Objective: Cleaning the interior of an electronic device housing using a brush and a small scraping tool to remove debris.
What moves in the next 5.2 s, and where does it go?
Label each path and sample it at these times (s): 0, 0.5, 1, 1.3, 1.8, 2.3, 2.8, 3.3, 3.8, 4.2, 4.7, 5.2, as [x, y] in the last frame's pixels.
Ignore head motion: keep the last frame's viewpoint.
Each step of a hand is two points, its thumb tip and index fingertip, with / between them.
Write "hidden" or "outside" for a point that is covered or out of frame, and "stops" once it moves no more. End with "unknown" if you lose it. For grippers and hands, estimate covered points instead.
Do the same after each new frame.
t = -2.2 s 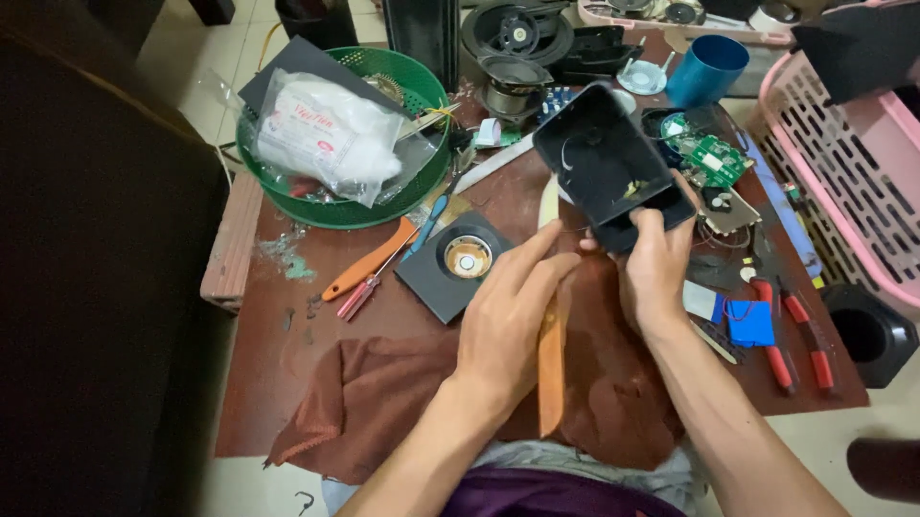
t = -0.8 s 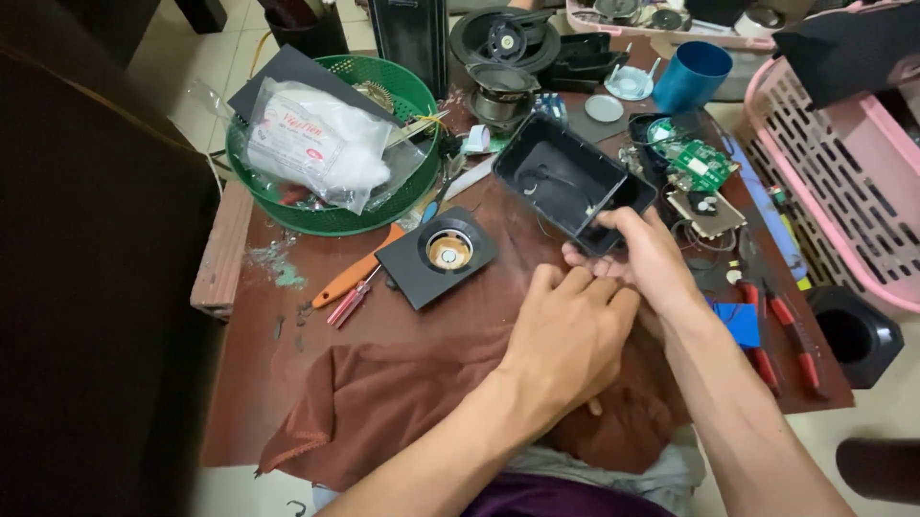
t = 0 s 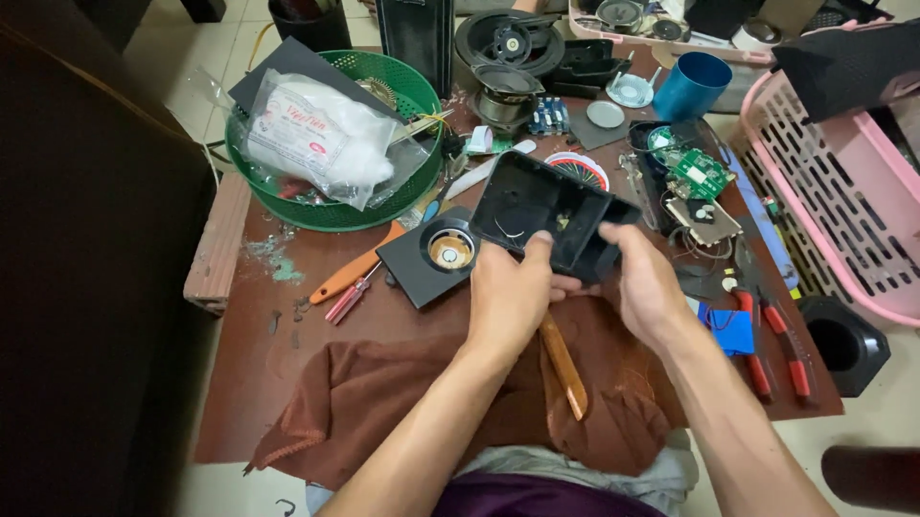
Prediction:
black plastic speaker housing: [552, 218] [544, 204] [547, 212] [550, 215] [544, 194] [539, 194] [541, 195] [543, 205] [540, 210] [564, 224] stops
small metal scalpel: [638, 190] hidden hidden hidden [623, 199] [559, 218] [541, 217] [541, 239] [550, 243] [566, 247] hidden hidden
left hand: [558, 235]/[538, 246] [539, 229]/[521, 248] [539, 242]/[526, 258] [548, 242]/[529, 257] [547, 212]/[499, 225] [560, 249]/[560, 250] [520, 241]/[533, 243] [521, 251]/[522, 259] [534, 251]/[537, 261] [551, 260]/[547, 277] [562, 257]/[556, 265] [548, 248]/[546, 260]
right hand: [602, 221]/[591, 230] [606, 218]/[613, 211] [630, 253]/[642, 248] [636, 235]/[635, 239] [620, 229]/[610, 231] [564, 259]/[559, 263] [517, 252]/[603, 173] [542, 261]/[605, 180] [538, 282]/[594, 185] [624, 220]/[599, 183] [615, 229]/[602, 191] [617, 230]/[607, 193]

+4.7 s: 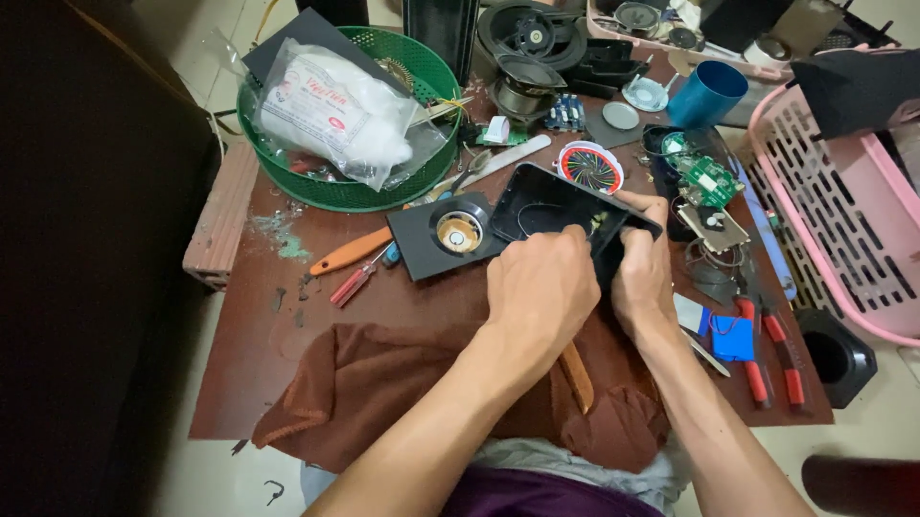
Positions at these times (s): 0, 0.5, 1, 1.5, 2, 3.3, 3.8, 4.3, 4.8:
left hand: [576, 252]/[569, 260] [563, 243]/[557, 254] [577, 255]/[576, 266] [567, 254]/[565, 247] [578, 246]/[570, 255] [574, 240]/[566, 240] [582, 247]/[571, 258] [571, 234]/[563, 242] [585, 238]/[571, 246]

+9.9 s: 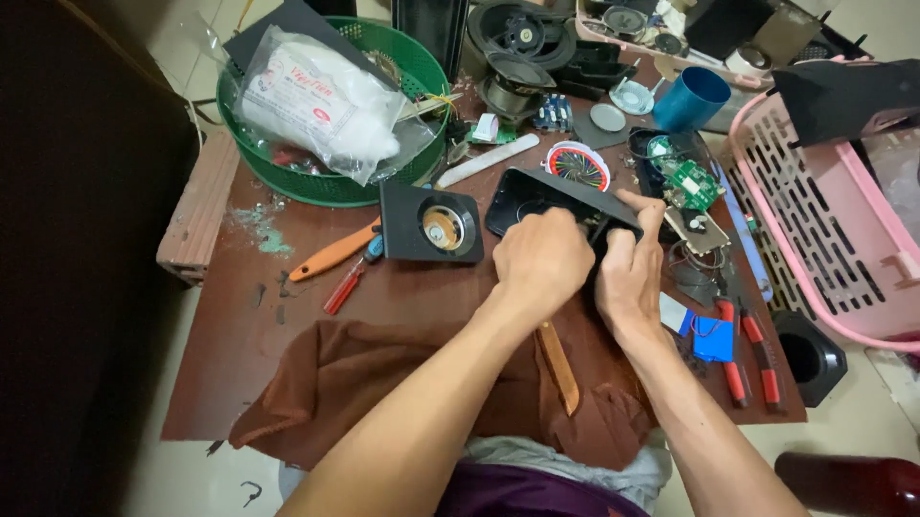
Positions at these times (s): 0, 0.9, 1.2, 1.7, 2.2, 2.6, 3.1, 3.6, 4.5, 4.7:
black plastic speaker housing: [563, 203] [562, 201] [564, 199] [564, 189] [565, 197] [567, 206] [561, 210] [569, 202] [591, 203] [588, 204]
left hand: [570, 231]/[560, 247] [568, 228]/[561, 245] [570, 233]/[565, 244] [571, 225]/[566, 231] [566, 256]/[557, 257] [557, 247]/[557, 246] [566, 252]/[554, 254] [565, 239]/[569, 244] [542, 257]/[549, 266] [542, 260]/[551, 260]
right hand: [620, 235]/[624, 191] [621, 231]/[623, 192] [620, 231]/[624, 192] [615, 234]/[623, 194] [618, 233]/[625, 193] [627, 228]/[622, 189] [619, 223]/[624, 185] [626, 228]/[617, 187] [650, 229]/[642, 199] [651, 227]/[640, 199]

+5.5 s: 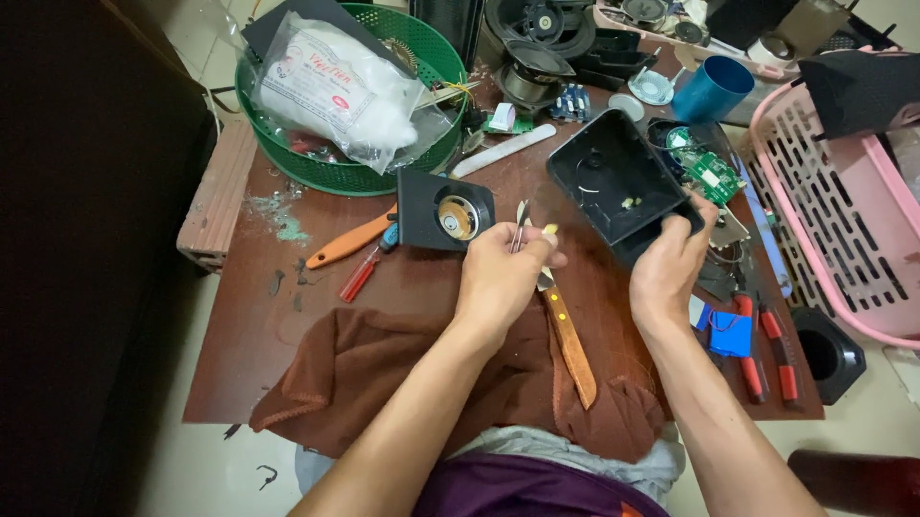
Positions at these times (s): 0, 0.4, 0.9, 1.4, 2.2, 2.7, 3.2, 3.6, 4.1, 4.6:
black plastic speaker housing: [622, 185] [627, 183] [601, 191] [586, 195] stops
small metal scalpel: [519, 228] [519, 207] hidden hidden hidden hidden hidden hidden hidden hidden
left hand: [551, 245]/[551, 246] [538, 220]/[532, 215] [600, 243]/[593, 242] [587, 238]/[586, 251] [575, 237]/[575, 240] [582, 234]/[579, 236] [581, 229]/[580, 241] [588, 239]/[589, 234] [594, 219]/[581, 231] [578, 238]/[583, 231]
right hand: [679, 223]/[679, 194] [686, 223]/[680, 200] [664, 222]/[645, 202] [647, 223]/[641, 188] stops

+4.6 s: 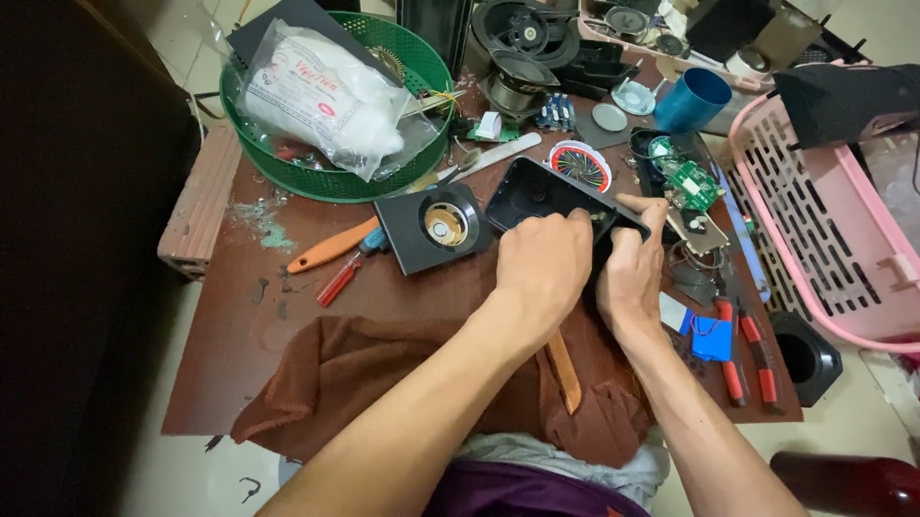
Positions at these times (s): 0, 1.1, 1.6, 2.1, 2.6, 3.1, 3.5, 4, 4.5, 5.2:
black plastic speaker housing: [566, 201] [572, 192] [571, 191] [582, 186] [575, 201] [575, 202] [605, 194] [610, 192] [579, 198] [571, 208]
small metal scalpel: hidden hidden hidden hidden hidden [594, 237] [540, 245] [538, 237] hidden hidden
left hand: [563, 245]/[568, 237] [573, 223]/[569, 230] [575, 228]/[578, 228] [588, 210]/[577, 216] [567, 213]/[555, 226] [575, 258]/[567, 262] [538, 272]/[529, 252] [539, 253]/[540, 242] [579, 235]/[584, 238] [570, 244]/[583, 240]
right hand: [625, 229]/[626, 195] [628, 227]/[629, 195] [632, 228]/[632, 197] [628, 225]/[633, 196] [630, 227]/[633, 195] [638, 218]/[638, 192] [660, 222]/[661, 205] [672, 230]/[673, 207] [640, 226]/[620, 208] [632, 224]/[621, 197]

